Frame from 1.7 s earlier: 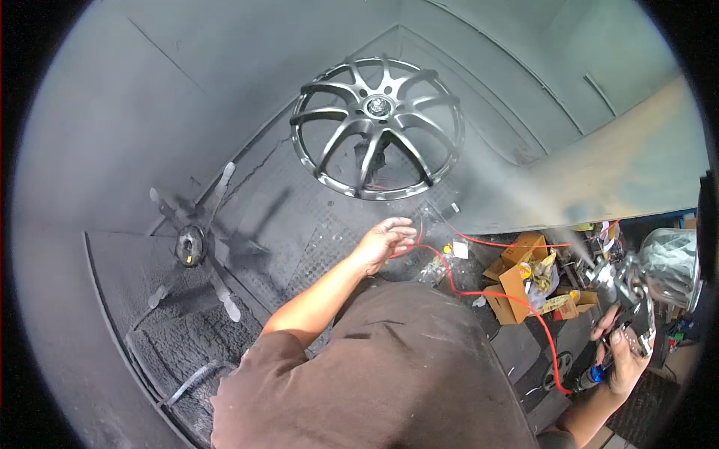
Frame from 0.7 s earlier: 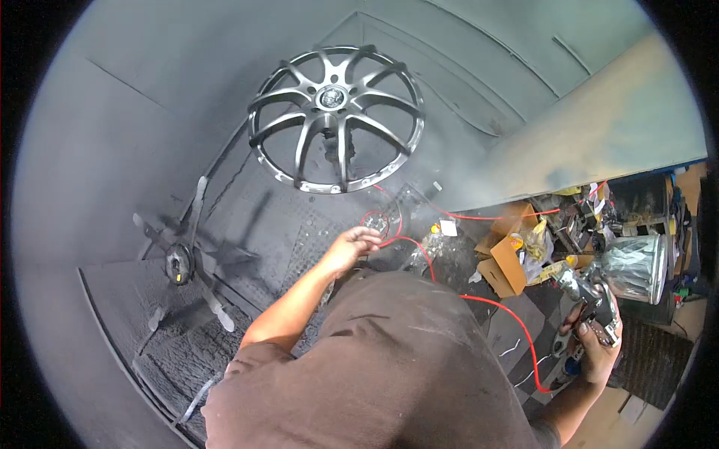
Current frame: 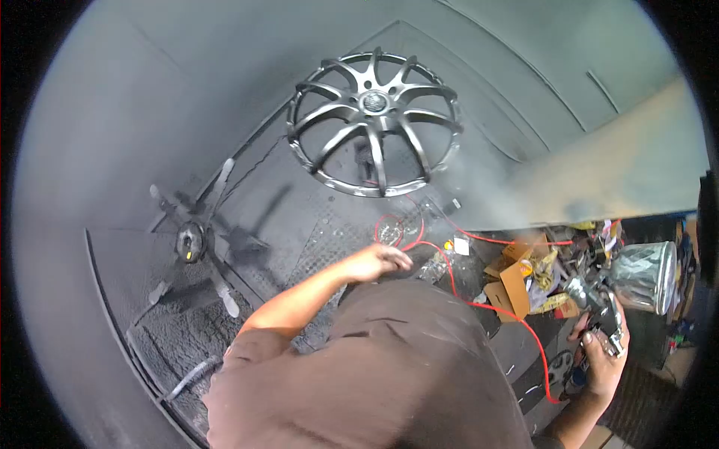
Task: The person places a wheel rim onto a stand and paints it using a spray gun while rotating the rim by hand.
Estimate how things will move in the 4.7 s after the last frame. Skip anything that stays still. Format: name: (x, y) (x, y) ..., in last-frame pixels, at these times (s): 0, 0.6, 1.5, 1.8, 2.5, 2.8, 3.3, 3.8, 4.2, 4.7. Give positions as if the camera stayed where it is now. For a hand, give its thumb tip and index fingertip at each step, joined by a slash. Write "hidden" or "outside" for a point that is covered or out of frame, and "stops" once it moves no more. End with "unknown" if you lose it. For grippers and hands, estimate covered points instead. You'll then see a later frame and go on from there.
silver spoked wheel rim: (374, 118) (328, 126) (369, 118) (365, 119) (369, 119) (371, 117) (365, 117) (369, 117) (424, 132) (439, 134)
metal spray gun with paint cup: (611, 299) (567, 122) (655, 229) (663, 155) (652, 112) (636, 135) (651, 202) (646, 259) (614, 309) (603, 336)
red air hose: (512, 317) (454, 271) (537, 312) (527, 289) (522, 278) (519, 270) (523, 282) (524, 291) (524, 314) (540, 329)
left hand: (391, 270)/(408, 265) (367, 209)/(364, 192) (315, 189)/(317, 179) (267, 148)/(291, 147) (276, 170)/(305, 163) (276, 167)/(304, 158) (303, 174)/(307, 171) (357, 212)/(359, 202) (404, 248)/(419, 228) (364, 204)/(370, 199)
right hand: (589, 334)/(605, 290) (548, 189)/(546, 111) (635, 264)/(645, 202) (649, 183)/(644, 155) (639, 144)/(622, 122) (621, 189)/(606, 135) (630, 250)/(639, 187) (622, 296)/(644, 245) (595, 336)/(610, 293) (585, 355)/(597, 324)

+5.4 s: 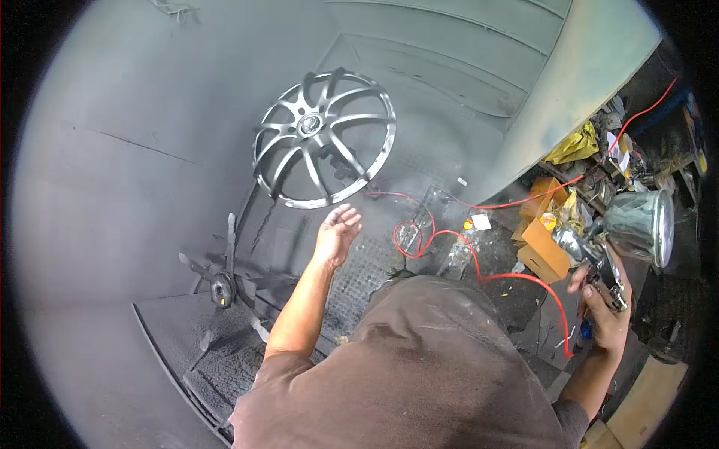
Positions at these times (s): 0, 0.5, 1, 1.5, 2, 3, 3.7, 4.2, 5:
silver spoked wheel rim: (320, 136) (280, 137) (259, 148) (246, 156) (250, 156) (235, 153) (260, 134) (303, 132) (295, 131)
metal spray gun with paint cup: (609, 256) (593, 233) (602, 178) (569, 223) (544, 210) (333, 117) (507, 164) (555, 217) (529, 184)
red air hose: (528, 277) (503, 275) (439, 244) (427, 263) (420, 267) (313, 220) (422, 247) (460, 256) (421, 230)
left hand: (349, 224)/(349, 208) (356, 221)/(357, 207) (349, 227)/(349, 210) (352, 216)/(345, 194) (325, 215)/(320, 205) (375, 247)/(380, 238) (335, 212)/(333, 198) (279, 207)/(278, 202) (262, 206)/(273, 195)
right hand: (587, 288)/(595, 244) (573, 275)/(585, 225) (560, 253)/(601, 166) (540, 322)/(575, 199) (509, 294)/(551, 195) (311, 172)/(352, 108) (474, 217)/(511, 161) (525, 259)/(548, 206) (493, 247)/(528, 174)

